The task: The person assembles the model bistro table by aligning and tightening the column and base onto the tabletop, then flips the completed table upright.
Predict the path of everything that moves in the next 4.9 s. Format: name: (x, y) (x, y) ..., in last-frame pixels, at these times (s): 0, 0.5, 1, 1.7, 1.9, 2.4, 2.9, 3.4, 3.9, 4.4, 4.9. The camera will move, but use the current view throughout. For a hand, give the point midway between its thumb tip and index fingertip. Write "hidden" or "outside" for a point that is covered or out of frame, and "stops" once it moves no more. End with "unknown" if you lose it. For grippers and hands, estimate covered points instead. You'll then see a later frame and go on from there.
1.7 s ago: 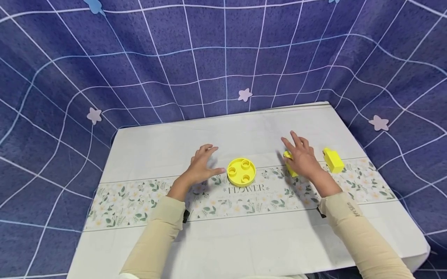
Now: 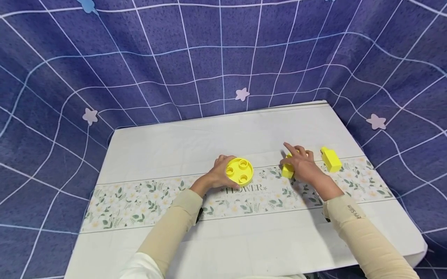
yellow square table leg: (288, 167) (283, 166) (269, 157) (249, 166) (246, 169) (243, 169) (242, 167) (245, 167) (246, 169) (247, 174) (243, 175)
right hand: (285, 166) (278, 166) (264, 157) (244, 163) (242, 168) (238, 173) (235, 163) (237, 163) (240, 167) (242, 170) (232, 174)

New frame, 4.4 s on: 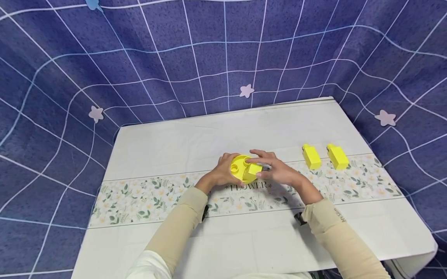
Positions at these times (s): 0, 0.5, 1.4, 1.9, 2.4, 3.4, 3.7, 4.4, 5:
right hand: (246, 167) (236, 171) (238, 165) (242, 158) (244, 166) (244, 170) (243, 174) (250, 166) (279, 157)

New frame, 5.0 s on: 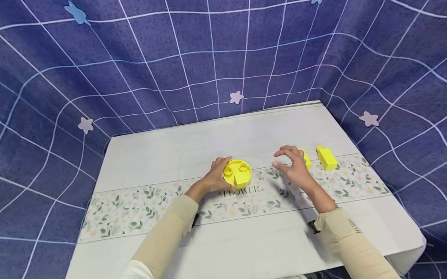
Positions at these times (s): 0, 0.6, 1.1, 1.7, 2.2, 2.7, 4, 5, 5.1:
yellow square table leg: (242, 179) (238, 178) (236, 178) (231, 178) (231, 177) stops
yellow square table leg: (306, 160) (306, 160) (306, 160) (301, 159) (299, 161) (298, 163) (272, 157) (247, 166) (247, 166)
right hand: (269, 159) (286, 153) (303, 152) (301, 151) (297, 159) (295, 162) (268, 156) (245, 164) (245, 165)

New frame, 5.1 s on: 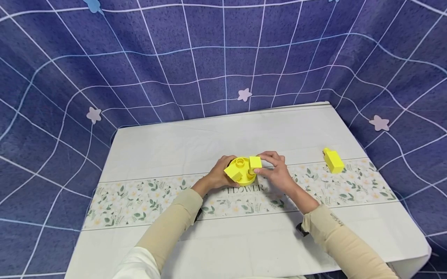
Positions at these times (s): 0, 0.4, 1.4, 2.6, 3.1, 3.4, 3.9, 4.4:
right hand: (251, 164) (246, 167) (246, 160) (250, 163) (243, 166) (245, 167) (240, 158) (243, 160)

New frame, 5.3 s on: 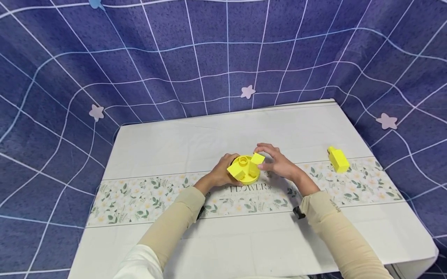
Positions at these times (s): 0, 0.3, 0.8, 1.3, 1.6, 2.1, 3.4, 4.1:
yellow square table leg: (256, 164) (258, 165) (258, 166) (259, 167) (259, 168) (258, 168) (258, 171) (257, 173)
right hand: (251, 160) (254, 163) (253, 162) (253, 167) (253, 166) (272, 159) (336, 151) (335, 159)

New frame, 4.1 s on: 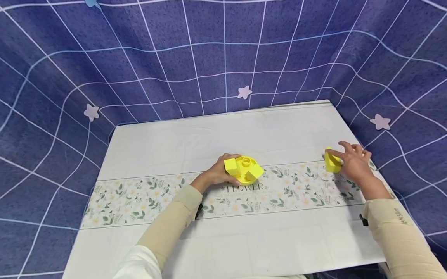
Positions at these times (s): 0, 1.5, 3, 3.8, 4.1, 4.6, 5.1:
round yellow tabletop with three sockets: (245, 170) (249, 171) (251, 171) (251, 171) (251, 171) (255, 171) (254, 169)
yellow square table leg: (233, 167) (236, 165) (240, 161) (241, 160) (241, 160) (245, 159) (245, 157)
yellow square table leg: (332, 160) (302, 153) (276, 154) (271, 153) stops
left hand: (236, 169) (238, 172) (240, 172) (240, 173) (238, 172) (243, 170) (245, 171)
right hand: (331, 159) (297, 153) (270, 153) stops

